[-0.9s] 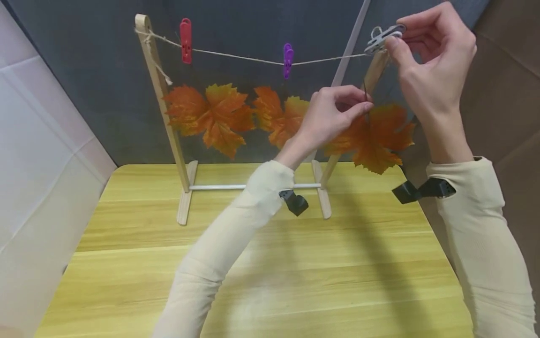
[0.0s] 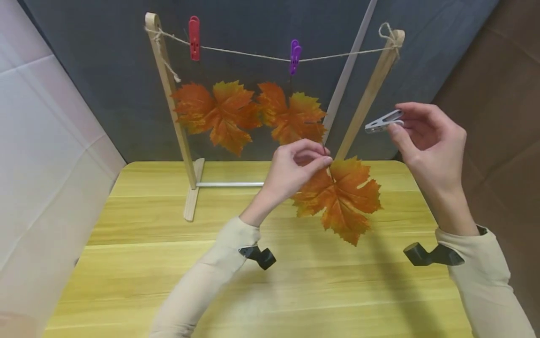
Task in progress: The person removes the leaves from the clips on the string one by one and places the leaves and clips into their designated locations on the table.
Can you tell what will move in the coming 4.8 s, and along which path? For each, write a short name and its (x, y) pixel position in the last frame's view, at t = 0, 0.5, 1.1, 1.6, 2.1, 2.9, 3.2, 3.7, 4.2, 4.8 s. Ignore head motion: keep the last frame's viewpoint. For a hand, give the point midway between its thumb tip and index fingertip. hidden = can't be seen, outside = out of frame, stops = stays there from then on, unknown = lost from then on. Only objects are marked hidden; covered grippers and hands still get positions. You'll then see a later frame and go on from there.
orange maple leaf: (340, 196) (289, 223) (213, 243) (165, 261) (158, 260) stops
gray clothespin: (384, 121) (366, 158) (362, 181) (357, 200) (355, 211) (353, 224) stops
left hand: (317, 158) (277, 178) (202, 202) (156, 218) (149, 220) (147, 221) (149, 220) (147, 219) (149, 211) (164, 193)
right hand: (379, 118) (365, 161) (359, 188) (353, 204) (350, 215) (347, 224) (348, 224) (350, 225) (354, 215) (350, 191)

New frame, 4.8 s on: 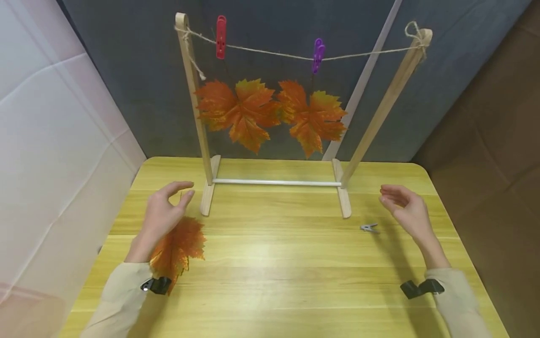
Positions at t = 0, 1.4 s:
left hand: (184, 188) (232, 144)
right hand: (367, 192) (357, 140)

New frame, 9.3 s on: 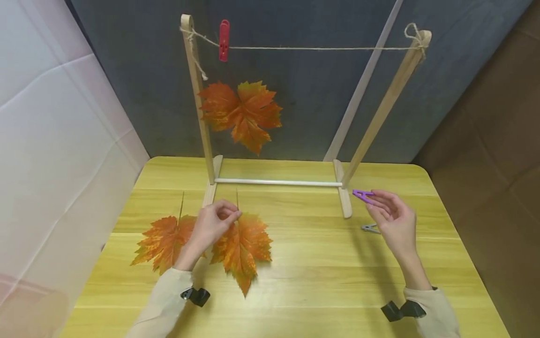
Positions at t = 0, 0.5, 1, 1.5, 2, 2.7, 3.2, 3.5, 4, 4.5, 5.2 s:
purple clothespin: (364, 196) (363, 213) (366, 233) (364, 246) (369, 248) (383, 246) stops
left hand: (228, 212) (232, 214) (236, 215) (238, 216) (239, 216) (239, 216) (240, 215) (236, 213) (224, 206) (213, 199) (203, 179)
right hand: (357, 200) (356, 218) (356, 237) (355, 250) (360, 252) (373, 247) (378, 247) (380, 245) (383, 232) (376, 209) (351, 172)

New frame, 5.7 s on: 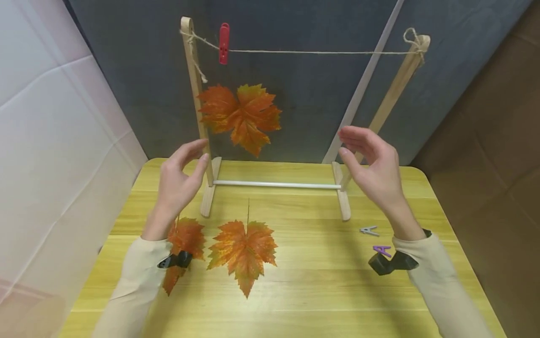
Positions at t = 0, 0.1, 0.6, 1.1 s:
left hand: (198, 150) (200, 144) (207, 112) (211, 91)
right hand: (329, 142) (326, 135) (302, 94) (278, 64)

